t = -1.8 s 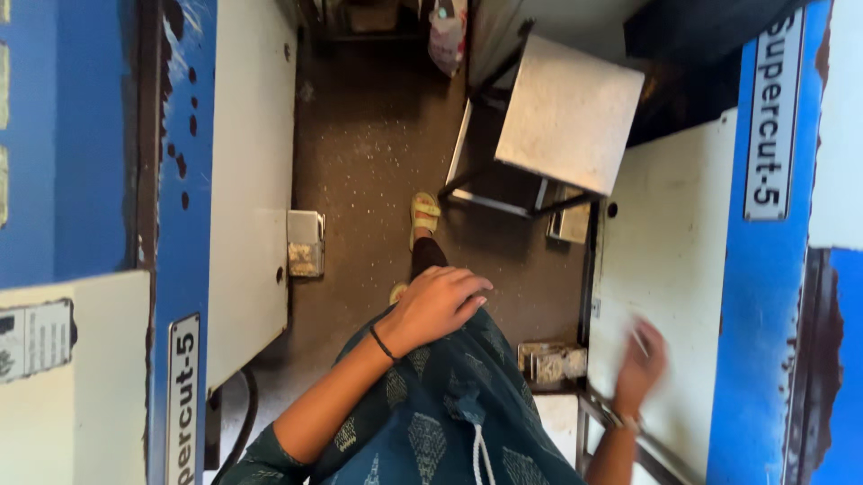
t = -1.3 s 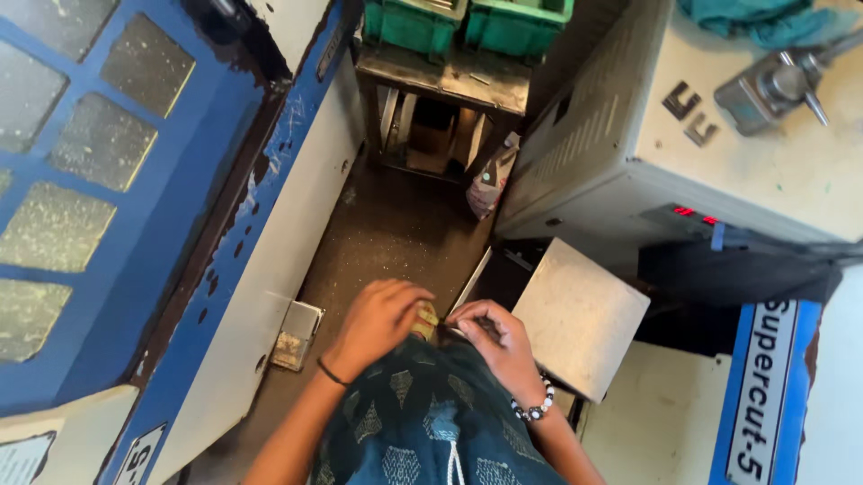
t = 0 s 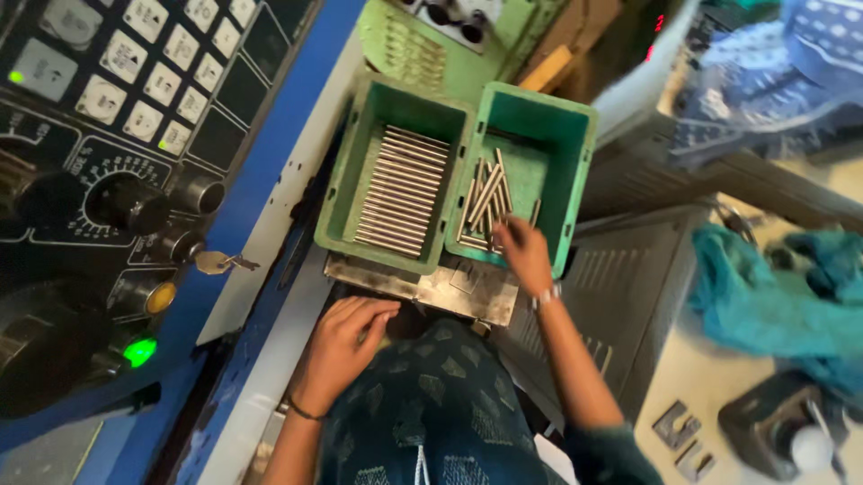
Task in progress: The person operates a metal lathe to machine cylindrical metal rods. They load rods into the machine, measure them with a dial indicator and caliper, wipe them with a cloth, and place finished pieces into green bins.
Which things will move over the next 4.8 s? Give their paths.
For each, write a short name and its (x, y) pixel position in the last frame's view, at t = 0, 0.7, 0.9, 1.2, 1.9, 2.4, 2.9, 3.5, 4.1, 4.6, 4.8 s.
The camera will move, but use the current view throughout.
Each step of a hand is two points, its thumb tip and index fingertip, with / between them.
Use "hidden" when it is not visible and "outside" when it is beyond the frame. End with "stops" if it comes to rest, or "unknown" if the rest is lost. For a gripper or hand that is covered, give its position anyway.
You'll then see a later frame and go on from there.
cylindrical steel rod: hidden hidden (493, 175) (517, 194) (320, 390) (215, 480) outside (109, 459) (86, 467) (80, 481) outside
left hand: (389, 312)/(395, 303) (345, 360)/(343, 349) (287, 390)/(281, 378) (116, 416)/(18, 455) (158, 348)/(128, 332) (130, 382)/(106, 357) (144, 357)/(125, 362) (146, 361)/(126, 370) (165, 352)/(139, 354) (201, 349)/(179, 360) (175, 354)/(141, 353)
right hand: (498, 230)/(499, 221) (474, 182)/(494, 187) (475, 173)/(484, 181) (532, 160)/(530, 171) (322, 390)/(315, 355) outside/(192, 464) outside (110, 480)/(106, 472) (68, 470)/(91, 469) (58, 449)/(64, 480) (57, 461)/outside

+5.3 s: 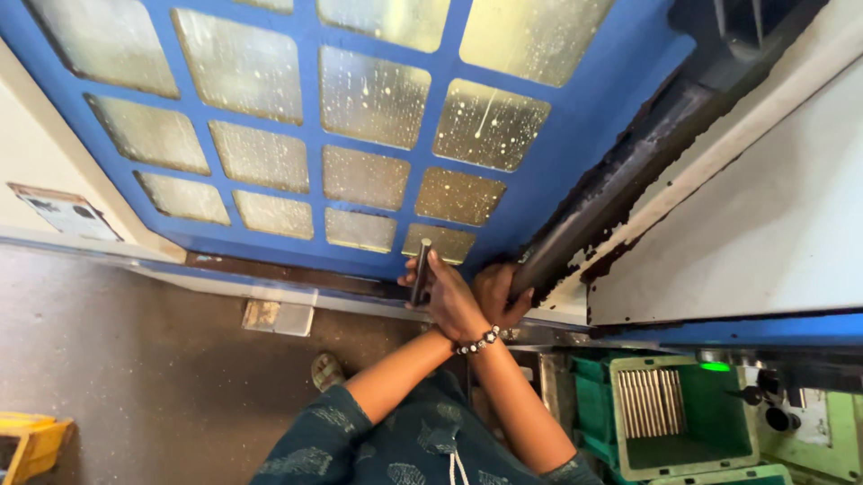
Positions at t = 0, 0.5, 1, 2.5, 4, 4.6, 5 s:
cylindrical steel rod: (421, 272) (430, 269) (430, 271) (429, 277) (432, 287) stops
left hand: (530, 290)/(520, 266) (527, 288)/(519, 266) (528, 286)/(520, 263) (530, 286)/(519, 264) (429, 274)/(422, 265) (430, 274)/(425, 275) (433, 272)/(428, 279)
right hand: (437, 252)/(413, 264) (451, 253)/(425, 269) (450, 256)/(423, 265) (448, 261)/(423, 273) (512, 275)/(481, 266) (482, 266)/(452, 267) (459, 263)/(432, 271)

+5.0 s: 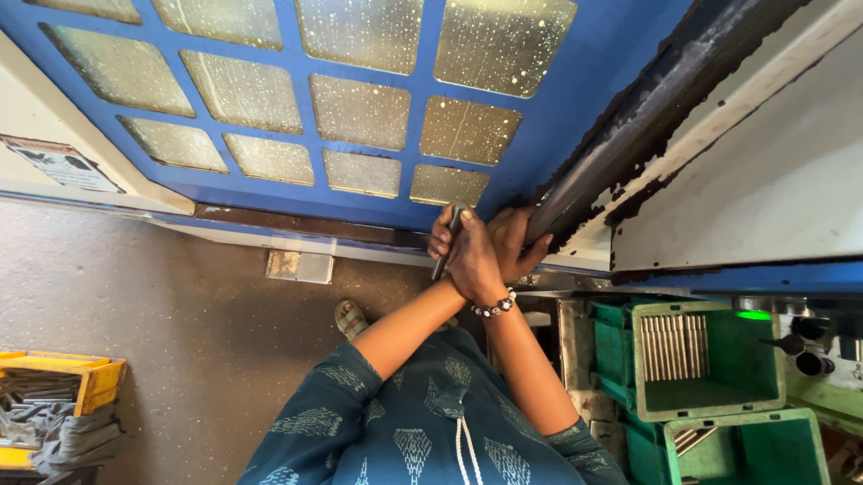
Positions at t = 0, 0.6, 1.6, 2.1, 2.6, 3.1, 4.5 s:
left hand: (445, 223)/(439, 231) (503, 220)/(499, 205) (544, 238)/(533, 213) (545, 239)/(533, 215) (543, 238)/(533, 214) (543, 238)/(533, 214) (444, 227)/(440, 241)
right hand: (471, 213)/(443, 222) (466, 205)/(439, 205) (441, 216)/(435, 212) (445, 209)/(438, 199) (444, 208)/(435, 199) (447, 207)/(434, 205) (471, 212)/(439, 226)

